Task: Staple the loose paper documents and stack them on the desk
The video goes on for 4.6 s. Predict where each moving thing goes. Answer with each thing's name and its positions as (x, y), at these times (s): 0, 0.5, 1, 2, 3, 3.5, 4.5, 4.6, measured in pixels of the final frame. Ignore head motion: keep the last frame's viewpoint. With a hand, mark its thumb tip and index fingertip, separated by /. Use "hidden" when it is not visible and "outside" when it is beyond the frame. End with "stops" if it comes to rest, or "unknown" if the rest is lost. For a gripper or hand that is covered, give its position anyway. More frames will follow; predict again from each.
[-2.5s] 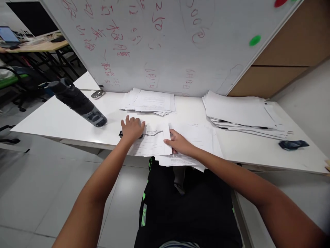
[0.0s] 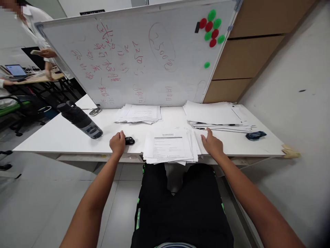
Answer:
printed sheets with corner logo: (141, 113) (141, 113) (144, 112) (144, 110) (173, 120) (164, 123) (141, 123) (136, 124)
printed sheets with plain text: hidden hidden hidden hidden (201, 126) (191, 134) (179, 138) (176, 138)
left hand: (121, 132)/(125, 138) (142, 119)/(138, 114) (153, 116)/(148, 112) (149, 111)/(145, 113) (151, 125)/(162, 116) (143, 126)/(152, 117) (136, 129)/(133, 126) (130, 129)/(127, 126)
right hand: (202, 135)/(207, 128) (203, 135)/(207, 129) (203, 135)/(207, 130) (203, 135)/(206, 130) (200, 137)/(192, 129) (191, 139)/(188, 145) (178, 143)/(179, 149) (176, 142)/(177, 148)

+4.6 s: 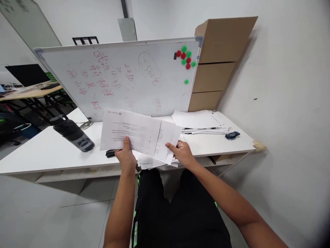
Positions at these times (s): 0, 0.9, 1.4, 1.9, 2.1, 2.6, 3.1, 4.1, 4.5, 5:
black stapler: (113, 153) (113, 153) (113, 153) (113, 153) (113, 153) (113, 153) (113, 153) (113, 153) (116, 151) (120, 151)
printed sheets with corner logo: (130, 132) (97, 194) (128, 180) (136, 172) (137, 169) (153, 146) (159, 137) (164, 154) (167, 154) (152, 152)
printed sheets with plain text: (167, 141) (135, 125) stops
left hand: (126, 136)/(122, 134) (86, 196)/(82, 192) (102, 181)/(103, 170) (123, 179)/(116, 169) (127, 176)/(117, 166) (122, 156)/(125, 146) (151, 142)/(148, 138) (154, 154)/(151, 150) (133, 147)/(131, 143) (122, 151)/(119, 147)
right hand: (166, 143)/(168, 150) (143, 118)/(149, 117) (157, 183)/(151, 158) (175, 220)/(171, 176) (170, 202)/(166, 174) (178, 145)/(174, 142) (173, 140)/(171, 136) (184, 151)/(179, 149) (183, 152)/(179, 150) (165, 146)/(165, 147)

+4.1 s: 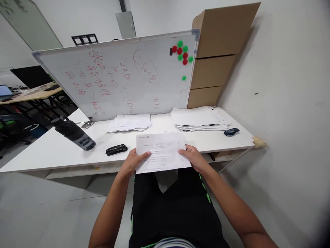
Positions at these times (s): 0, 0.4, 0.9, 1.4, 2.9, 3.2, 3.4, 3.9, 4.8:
printed sheets with corner logo: (162, 152) (164, 152) (149, 150) (135, 149) (130, 151) (128, 152) (129, 151) (138, 141) (158, 149)
left hand: (150, 152)/(148, 149) (131, 146)/(130, 142) (122, 150)/(119, 146) (122, 151)/(120, 148) (127, 140)/(123, 138) unknown
right hand: (178, 149)/(174, 148) (179, 151)/(176, 148) (162, 144)/(162, 145) (146, 145)/(147, 146) (135, 149)/(135, 146) (133, 147)/(134, 145) (136, 146)/(136, 147) (148, 132)/(149, 135) (187, 137)/(191, 134)

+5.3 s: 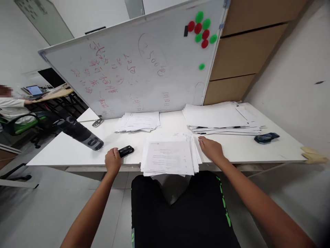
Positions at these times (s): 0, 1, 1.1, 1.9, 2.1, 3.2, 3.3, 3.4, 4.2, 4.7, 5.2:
left hand: (115, 149)/(115, 149) (146, 123)/(145, 122) (145, 121)/(144, 121) (154, 125)/(149, 120) (154, 124)/(149, 121) (153, 125)/(151, 126) (151, 125)/(151, 126) (150, 124)/(152, 122) (155, 121)/(155, 119) (158, 122)/(158, 122) (157, 122)/(158, 123)

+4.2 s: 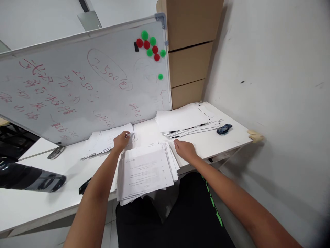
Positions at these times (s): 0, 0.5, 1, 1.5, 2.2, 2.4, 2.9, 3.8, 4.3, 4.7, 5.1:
black stapler: (86, 186) (86, 186) (86, 186) (86, 186) (86, 186) (86, 186) (86, 186) (86, 186) (96, 184) (89, 187) (93, 186)
printed sheets with plain text: (113, 137) (114, 137) (114, 137) (114, 137) (160, 166) (167, 174) (146, 165) (144, 158) (133, 168) (126, 169) (120, 179)
left hand: (129, 136)/(129, 134) (132, 136)/(133, 136) (131, 137)/(133, 137) (131, 138)/(131, 135) (174, 186)/(179, 176) (180, 202)/(178, 188) (113, 183)/(122, 178) (122, 171)/(122, 161) (104, 185)/(102, 178) (98, 187)/(98, 179) (100, 185)/(102, 180)
right hand: (176, 144)/(175, 143) (176, 144)/(175, 144) (176, 144)/(175, 144) (176, 144)/(175, 143) (176, 163)/(170, 159) (181, 168)/(177, 164) (164, 161)/(163, 157) (159, 161)/(159, 153) (141, 164)/(141, 158) (132, 170)/(132, 163) (119, 179)/(122, 173)

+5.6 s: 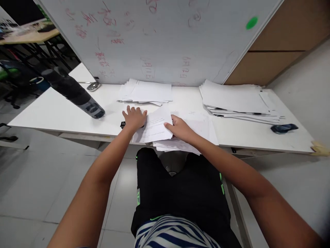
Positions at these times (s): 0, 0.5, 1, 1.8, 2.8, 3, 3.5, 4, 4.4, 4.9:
black stapler: (131, 125) (133, 123) (134, 123) (138, 125) (153, 114) stops
printed sheets with plain text: (154, 126) (154, 127) (153, 127) (178, 126) (183, 126) stops
left hand: (147, 110)/(142, 109) (148, 112)/(143, 108) (145, 107)/(141, 107) (135, 115)/(135, 122) (140, 109)/(138, 108) (156, 101)/(152, 97) (169, 95)/(165, 94) (172, 96)/(167, 94) (172, 96)/(167, 95) (165, 86)/(163, 92)
right hand: (164, 124)/(163, 120) (162, 127)/(162, 130) (162, 127)/(162, 128) (195, 127)/(193, 130) (217, 118)/(221, 110) stops

